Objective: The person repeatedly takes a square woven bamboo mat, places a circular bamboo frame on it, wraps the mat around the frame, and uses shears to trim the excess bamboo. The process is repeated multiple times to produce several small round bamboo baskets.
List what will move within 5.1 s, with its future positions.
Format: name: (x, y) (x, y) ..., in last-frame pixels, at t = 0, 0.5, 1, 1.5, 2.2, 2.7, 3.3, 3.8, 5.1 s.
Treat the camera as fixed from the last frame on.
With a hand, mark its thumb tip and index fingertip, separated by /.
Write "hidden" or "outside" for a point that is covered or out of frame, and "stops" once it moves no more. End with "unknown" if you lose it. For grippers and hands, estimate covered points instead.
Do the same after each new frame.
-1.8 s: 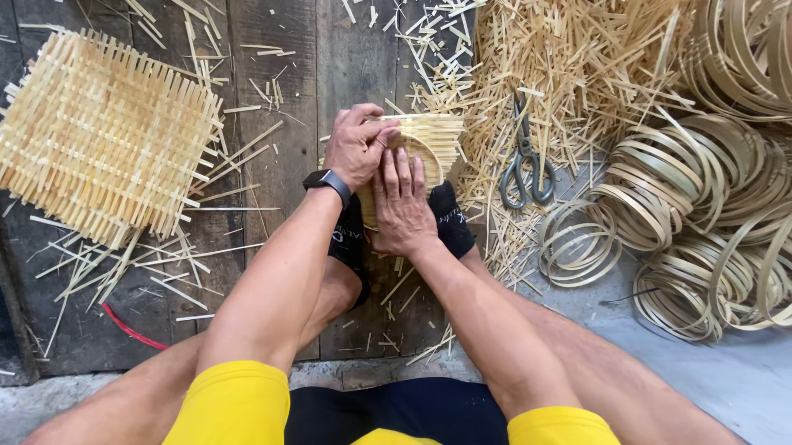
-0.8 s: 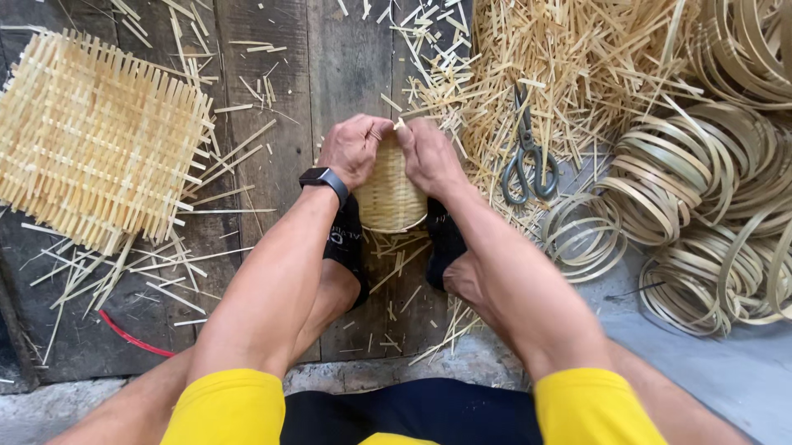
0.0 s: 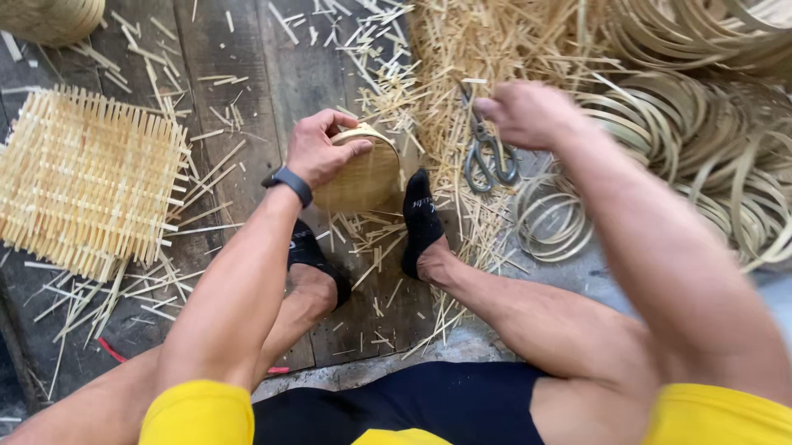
woven bamboo mat basket: (364, 173) (340, 133) (347, 118) (350, 119) (363, 123) (374, 123) (379, 156) stops
metal shears: (484, 142) (480, 137) (484, 166) (426, 171) (440, 159) (436, 146) stops
round wooden mold with block handle: hidden (352, 162) (361, 153) (362, 158) (374, 165) (376, 166) (378, 166) (374, 165) (369, 170)
left hand: (364, 148)/(353, 130) (347, 190)/(327, 164) (378, 175)/(350, 114) (380, 178)/(339, 128) (386, 191)/(365, 132) (368, 193)/(392, 139) (382, 195)/(375, 128) (398, 190)/(364, 129) (398, 192)/(353, 133)
right hand: (481, 107)/(507, 127) (478, 172)/(495, 154) (468, 198)/(472, 198) (406, 193)/(423, 206) (452, 173)/(466, 166) (446, 163)/(462, 144) (452, 168)/(460, 156) (451, 169)/(468, 168) (456, 174)/(459, 167)

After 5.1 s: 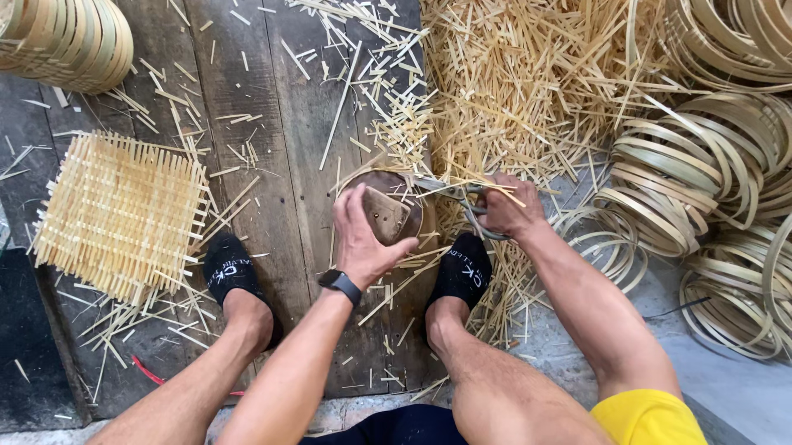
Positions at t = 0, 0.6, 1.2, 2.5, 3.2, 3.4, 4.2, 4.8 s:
woven bamboo mat basket: (380, 210) (381, 215) (383, 216) (387, 223) (382, 222) (384, 207) (397, 208) (396, 197)
metal shears: (458, 190) (445, 191) (511, 180) (504, 185) stops
round wooden mold with block handle: (382, 214) (385, 219) (382, 218) (384, 222) (387, 217) (394, 229) (402, 229) (396, 220)
left hand: (407, 243)/(359, 185) (394, 252)/(398, 194) (356, 185)/(344, 181) (358, 246)/(363, 244) (359, 237)/(363, 231) (349, 236)/(352, 212) (384, 229)/(377, 191) (368, 202)/(369, 191)
right hand: (481, 212)/(487, 202) (469, 206)/(482, 181) (494, 207)/(543, 187) (423, 217)/(426, 216) (410, 243)/(411, 240) (439, 218)/(447, 184) (415, 223)/(444, 195) (392, 223)/(396, 214)

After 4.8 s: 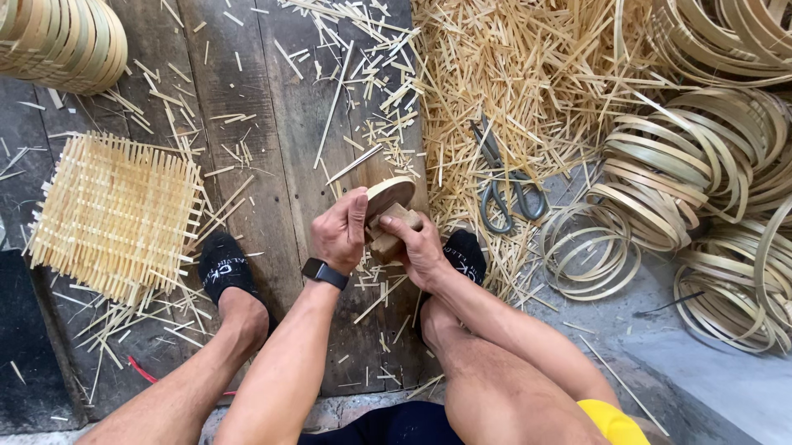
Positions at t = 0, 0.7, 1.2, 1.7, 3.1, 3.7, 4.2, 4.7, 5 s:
woven bamboo mat basket: (386, 189) (341, 217) (342, 233) outside stops
round wooden mold with block handle: (391, 216) (419, 239) (436, 245) (419, 250) hidden hidden hidden hidden hidden
woven bamboo mat: (116, 215) (116, 215) (116, 215) (116, 215) (345, 197) (363, 212) (360, 205) (371, 215) (371, 215)
left hand: (362, 197)/(364, 187) (287, 190)/(310, 194) (317, 237)/(315, 237) (355, 186)/(357, 199) (337, 266)/(351, 249) (321, 222)/(316, 211) (325, 220)/(300, 197) (304, 181)/(264, 153) (431, 246)/(434, 218)
right hand: (387, 219)/(391, 210) (441, 241)/(415, 236) (458, 247)/(444, 234) (441, 254)/(431, 225) (446, 200)/(419, 201) (409, 218)/(410, 202) (506, 211)/(519, 201) (589, 248)/(595, 248) (602, 279)/(601, 255)

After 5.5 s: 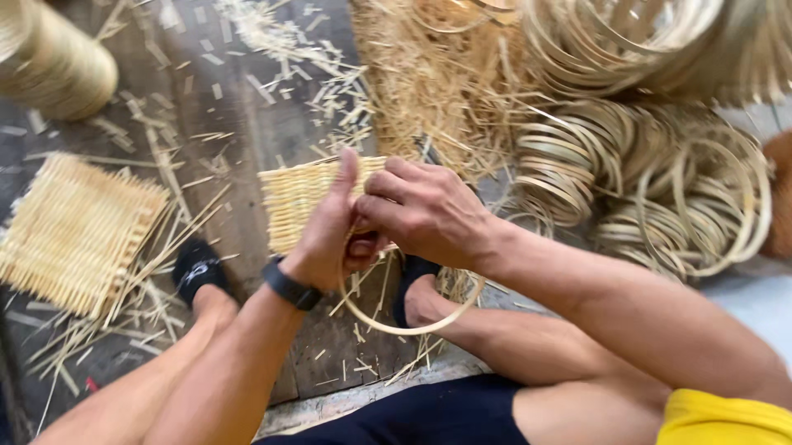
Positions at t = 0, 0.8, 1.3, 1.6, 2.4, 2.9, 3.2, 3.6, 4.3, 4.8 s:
woven bamboo mat: (309, 200) (309, 200) (309, 200) (309, 200) (309, 200) (309, 200) (309, 200) (309, 200) (346, 173) (332, 203)
circular bamboo frame: (411, 278) (347, 154) (357, 216) (338, 206) (334, 206) (340, 209) (343, 207) (337, 209) (346, 202) (336, 211)
left hand: (340, 153)/(351, 226) (256, 153)/(284, 159) (308, 162)/(303, 176) (279, 161)/(294, 178) (289, 203)/(288, 200) (298, 208)/(292, 204) (300, 208)/(294, 204) (295, 210)/(288, 203) (321, 162)/(324, 162) (319, 159)/(318, 171)
right hand: (376, 221)/(371, 209) (426, 137)/(399, 155) (397, 160)/(415, 195) (393, 185)/(387, 189) (371, 193)/(374, 187) (378, 196)/(381, 191) (378, 198)/(381, 194) (369, 198)/(375, 186) (337, 241)/(321, 194) (334, 162)/(332, 165)

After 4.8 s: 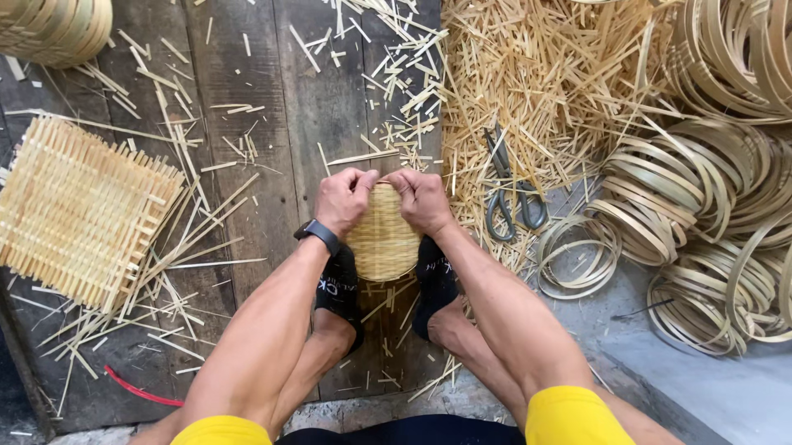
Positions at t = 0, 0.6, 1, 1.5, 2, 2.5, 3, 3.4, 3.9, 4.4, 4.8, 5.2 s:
metal shears: (509, 188) (509, 188) (504, 192) (524, 259) (550, 99) (505, 237) (449, 209) (447, 202) (441, 195) (445, 195) (458, 192) (444, 199)
round wooden mold with block handle: hidden hidden (366, 255) (380, 238) (368, 230) (380, 217) (394, 218) (399, 222) (393, 224) (391, 217) (392, 220) (393, 226)
woven bamboo mat: (382, 230) (408, 229) (351, 218) (371, 204) (361, 194) (377, 176) (389, 181) (393, 187) (390, 191) (388, 187) (389, 192) (388, 202)
circular bamboo frame: (382, 230) (400, 232) (369, 253) (377, 238) (367, 228) (381, 214) (394, 215) (398, 221) (392, 223) (391, 216) (391, 221) (393, 225)
pile of bamboo trimmings: (544, 87) (544, 87) (544, 87) (544, 87) outside (628, 80) stops
left hand: (373, 172)/(368, 182) (393, 252)/(390, 244) (359, 310)/(345, 291) (406, 255)/(371, 213) (399, 246)/(356, 205) (401, 233)/(371, 193) (413, 239)/(381, 192) (409, 245)/(400, 192) (390, 252)/(416, 204) (404, 247)/(380, 185) (401, 256)/(387, 190) (397, 263)/(403, 197)
right hand: (391, 177)/(387, 179) (584, 229)/(584, 229) (504, 238)/(532, 214) (533, 275)/(545, 266) (559, 115)/(561, 119) (488, 253)/(513, 255) (457, 235)/(489, 216) (468, 220)/(485, 202) (471, 203)/(479, 199) (478, 208)/(483, 200) (475, 216)/(497, 191) (477, 211)/(485, 203)

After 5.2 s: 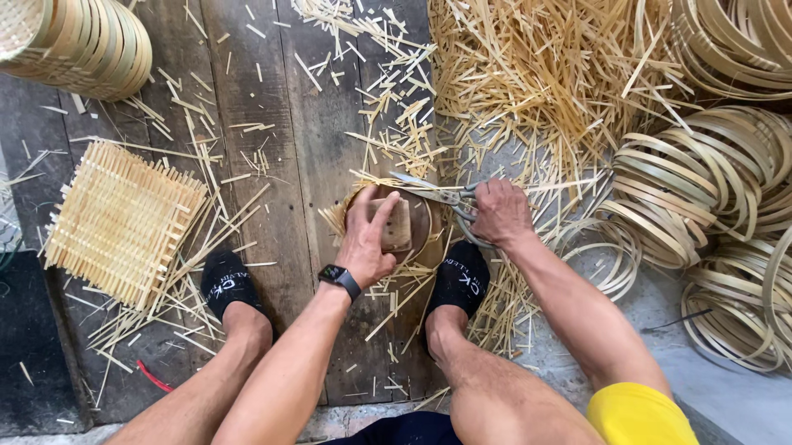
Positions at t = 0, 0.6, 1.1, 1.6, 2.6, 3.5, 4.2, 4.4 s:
metal shears: (448, 197) (461, 199) (455, 198) (457, 201) (449, 198) (535, 174) stops
round wooden mold with block handle: (391, 221) (388, 220) (387, 219) (383, 224) (375, 225) (379, 223) (398, 230) (400, 230)
woven bamboo mat: (382, 198) (379, 186) (381, 186) (378, 217) (373, 221) (381, 219) (398, 226) (400, 227)
left hand: (391, 255)/(392, 192) (397, 246)/(381, 194) (387, 250)/(385, 195) (405, 255)/(378, 195) (398, 255)/(377, 196) (355, 180)/(346, 175) (381, 181)/(371, 172) (364, 226)/(360, 228)
right hand: (478, 207)/(486, 199) (484, 204)/(491, 200) (476, 206)/(486, 200) (485, 208)/(491, 206) (474, 205)/(479, 205) (523, 218)/(562, 190) (435, 218)/(444, 219) (436, 230)/(444, 232)

